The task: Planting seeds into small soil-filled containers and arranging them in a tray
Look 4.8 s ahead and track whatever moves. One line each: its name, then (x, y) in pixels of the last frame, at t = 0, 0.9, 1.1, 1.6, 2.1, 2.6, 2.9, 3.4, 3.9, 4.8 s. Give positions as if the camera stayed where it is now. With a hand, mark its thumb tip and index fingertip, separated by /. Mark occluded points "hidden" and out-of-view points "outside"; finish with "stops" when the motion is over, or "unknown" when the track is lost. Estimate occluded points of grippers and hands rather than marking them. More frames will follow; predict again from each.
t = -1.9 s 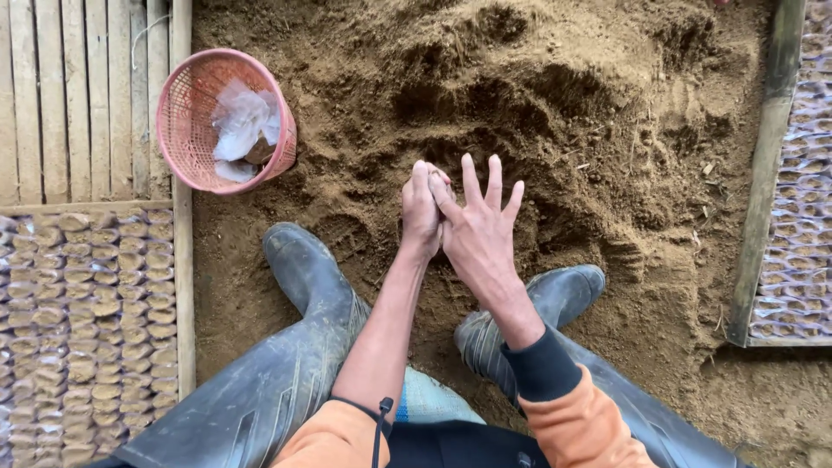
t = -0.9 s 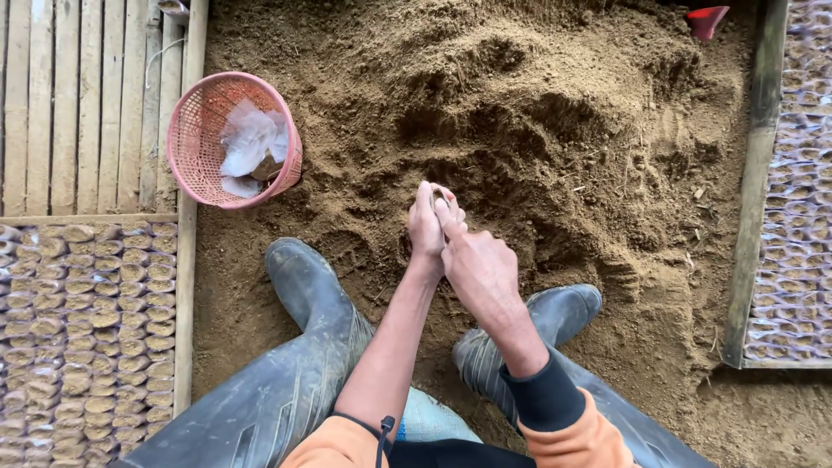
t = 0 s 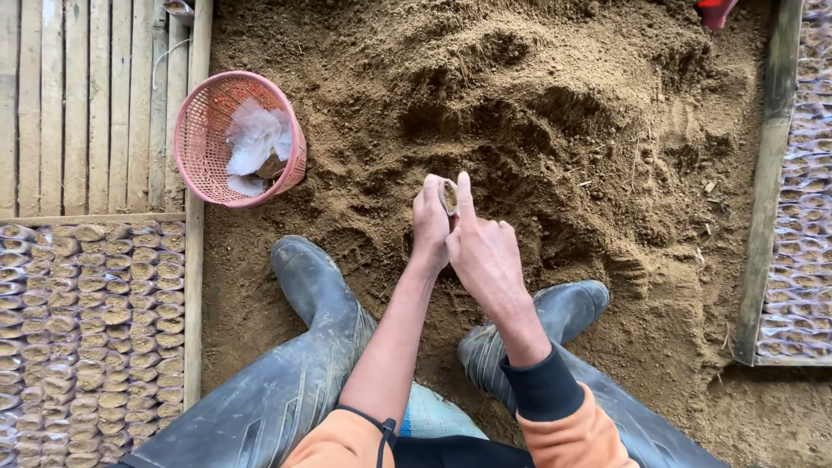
small soil-filled plastic bag: (449, 198) (440, 198) (441, 198) (446, 200) (443, 199) (441, 197) (442, 199) (438, 197) (439, 198) (428, 193)
left hand: (434, 178)/(458, 196) (424, 174)/(453, 194) (420, 173)/(455, 195) (429, 179)/(459, 198) (424, 175)/(457, 193) (418, 174)/(454, 191) (419, 178)/(451, 196) (415, 174)/(451, 191) (418, 176)/(450, 196) (407, 173)/(445, 190)
right hand: (460, 234)/(461, 177) (449, 239)/(440, 213) (451, 235)/(441, 203) (459, 237)/(442, 204) (458, 234)/(441, 193) (454, 235)/(440, 204) (448, 240)/(437, 210) (449, 238)/(437, 202) (446, 239)/(437, 202) (441, 225)/(435, 190)

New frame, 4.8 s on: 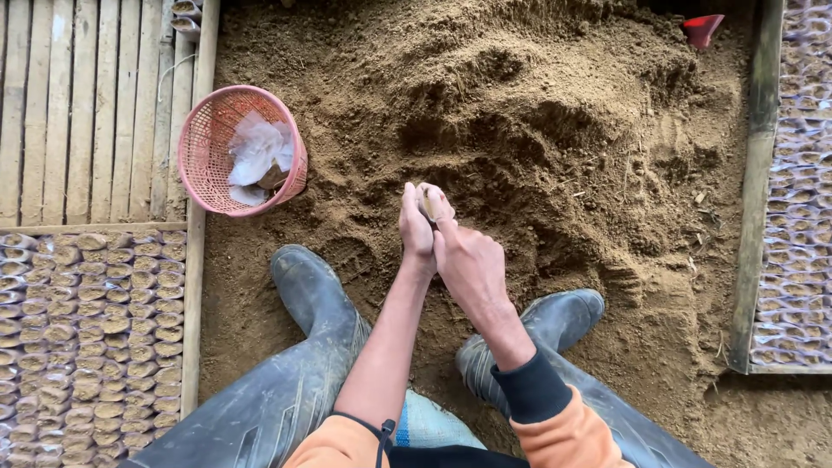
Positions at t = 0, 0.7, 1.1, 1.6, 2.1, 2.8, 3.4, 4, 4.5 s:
right hand: (438, 234)/(433, 200) (443, 233)/(442, 182) (441, 236)/(429, 211) (438, 233)/(427, 208) (438, 249)/(427, 223) (436, 244)/(428, 213) (450, 258)/(436, 211) (449, 251)/(441, 204) (446, 250)/(441, 204)

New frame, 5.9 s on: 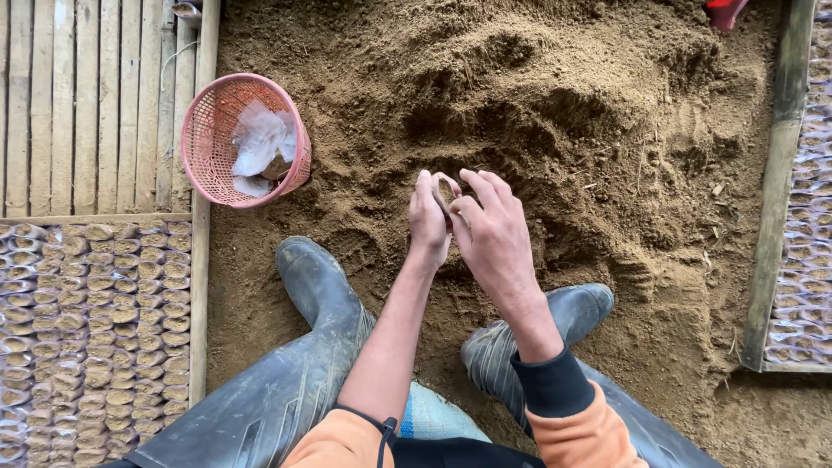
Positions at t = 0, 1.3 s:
left hand: (421, 167)/(460, 191) (400, 174)/(442, 170)
right hand: (457, 214)/(455, 212) (451, 229)/(460, 165)

